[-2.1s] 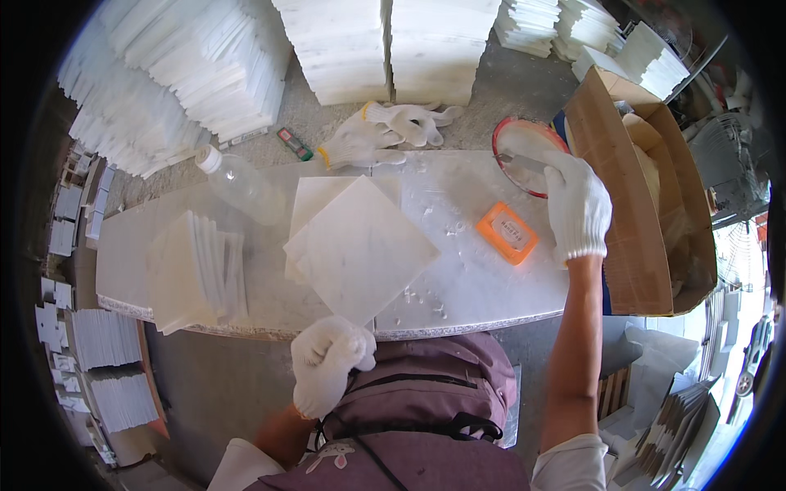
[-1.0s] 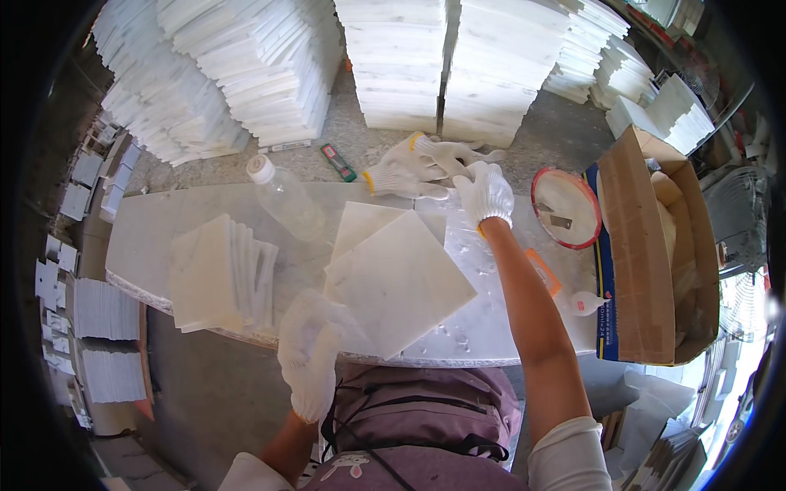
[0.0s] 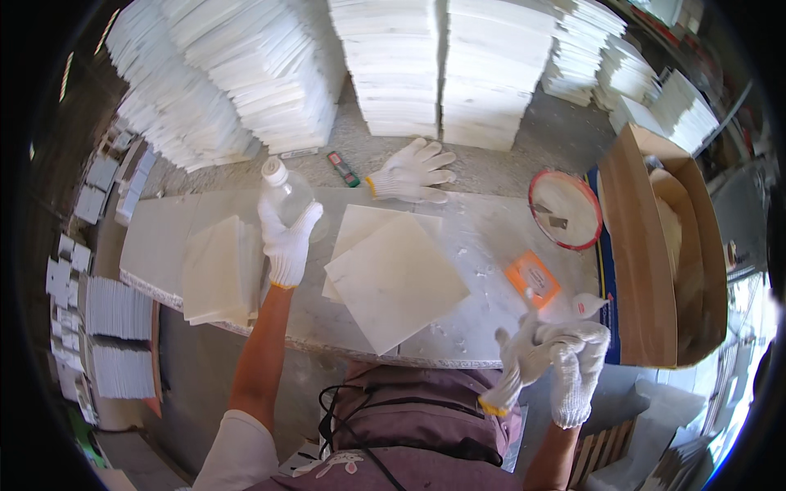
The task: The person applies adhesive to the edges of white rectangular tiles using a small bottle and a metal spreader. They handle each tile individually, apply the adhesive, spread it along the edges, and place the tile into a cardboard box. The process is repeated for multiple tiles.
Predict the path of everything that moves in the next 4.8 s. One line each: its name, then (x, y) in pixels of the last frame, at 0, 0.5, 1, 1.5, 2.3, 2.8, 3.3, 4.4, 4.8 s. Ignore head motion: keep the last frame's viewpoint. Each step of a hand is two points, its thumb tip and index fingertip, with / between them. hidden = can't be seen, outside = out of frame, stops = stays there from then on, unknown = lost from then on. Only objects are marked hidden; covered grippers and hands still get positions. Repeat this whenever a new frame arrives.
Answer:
clear plastic bottle with white cap: (290, 199) (362, 259) (377, 268) (386, 264) (386, 260) (285, 202) (286, 210) stops
crumpled white glove with yellow cuff: (521, 362) (474, 419) (486, 402) (500, 389) (502, 376) (498, 368) (494, 344) (475, 318) (473, 322)
left hand: (318, 208)/(272, 182) (353, 271)/(358, 230) (369, 274)/(399, 251) (379, 272)/(415, 249) (378, 271)/(413, 240) (304, 199)/(257, 178) (317, 263)/(270, 236) (398, 326)/(414, 312) (403, 327)/(415, 311)
right hand: (557, 349)/(566, 337) (468, 408)/(461, 370) (487, 374)/(485, 357) (507, 355)/(499, 340) (511, 342)/(501, 323) (516, 336)/(516, 320) (502, 312)/(502, 297) (483, 301)/(475, 284) (484, 301)/(474, 287)

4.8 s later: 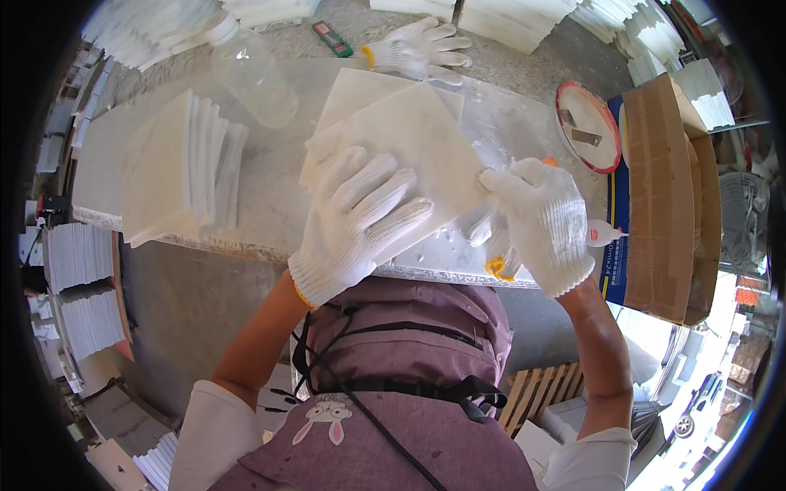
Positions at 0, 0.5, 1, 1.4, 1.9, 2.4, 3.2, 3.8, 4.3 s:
crumpled white glove with yellow cuff: (495, 231) (513, 234) (515, 226) (525, 234) hidden hidden (500, 85) stops
orange sanding block: (549, 162) (549, 162) (549, 162) (549, 162) (549, 162) (549, 162) (549, 162) (509, 183) (504, 201)
white square marble tile: (398, 169) (399, 167) (381, 147) (388, 151) (391, 144) (395, 148) (397, 168) (395, 171) (403, 177)
left hand: (401, 231)/(422, 210) (402, 231)/(420, 210) (406, 238)/(424, 218) (421, 221)/(424, 207) (420, 225)/(413, 210) (423, 223)/(441, 194) (397, 235)/(413, 218) (388, 237)/(405, 227) (394, 243)/(411, 236)
right hand: (505, 207)/(496, 187) (510, 217)/(499, 204) (517, 206)/(509, 193) (511, 202)/(501, 188) (515, 199)/(504, 186) (544, 135)/(536, 121) (542, 206)/(558, 178) (520, 196)/(521, 174) (507, 214)/(506, 186)

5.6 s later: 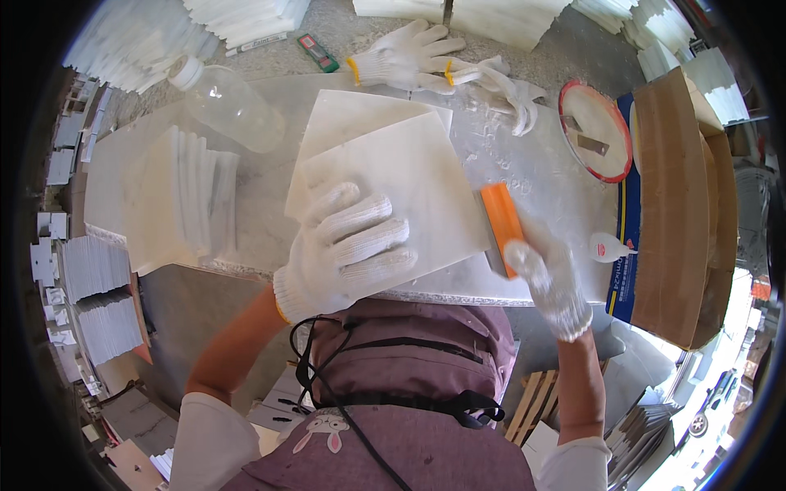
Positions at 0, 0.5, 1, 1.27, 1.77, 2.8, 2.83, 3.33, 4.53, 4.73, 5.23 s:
orange sanding block: (500, 228) (494, 204) (507, 270) (496, 246) (498, 247) (555, 219) stops
white square marble tile: (393, 200) (395, 198) (411, 195) (432, 191) (435, 203) (427, 193) (427, 193) (419, 205) (143, 196) stops
left hand: (384, 264)/(404, 255) (384, 264)/(406, 257) (411, 262)/(429, 250) (439, 288)/(459, 254) (422, 196)/(424, 150) (446, 328)/(463, 288) (444, 373)/(465, 343) (392, 285)/(399, 282) (125, 244)/(157, 243) (145, 273)/(170, 293) (379, 168)/(372, 115)
right hand: (503, 238)/(507, 199) (499, 233)/(506, 189) (518, 287)/(524, 240) (494, 264)/(502, 217) (493, 265)/(520, 217) (512, 264)/(521, 224) (506, 262)/(507, 225) (462, 260)/(467, 244) (422, 299)/(407, 264) (414, 297)/(402, 287) (417, 318)/(403, 316)

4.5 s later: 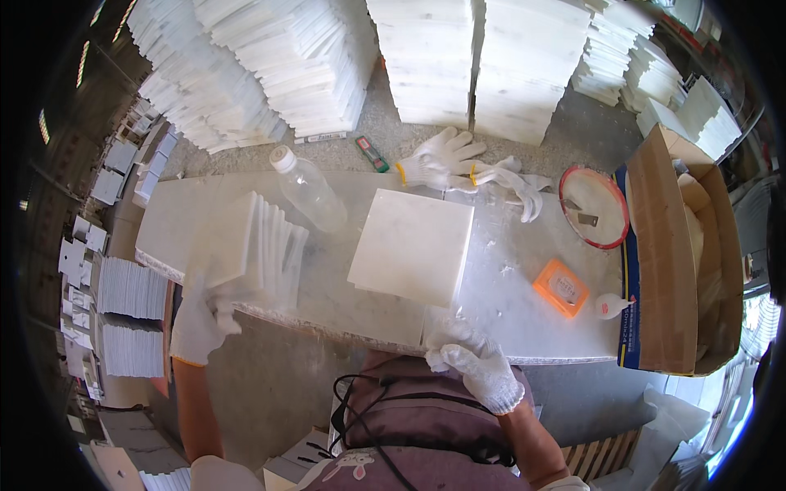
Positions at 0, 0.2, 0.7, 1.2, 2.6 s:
white square marble tile: (413, 245) (413, 245) (413, 245) (417, 248) (433, 251)
left hand: (199, 276)/(226, 284) (215, 303)/(232, 327) (419, 251)/(415, 211) (372, 234)/(355, 209) (436, 351)/(460, 335)
right hand: (449, 350)/(438, 325) (443, 351)/(433, 344) (444, 368)/(433, 369) (448, 342)/(463, 310) (483, 411)/(478, 395)

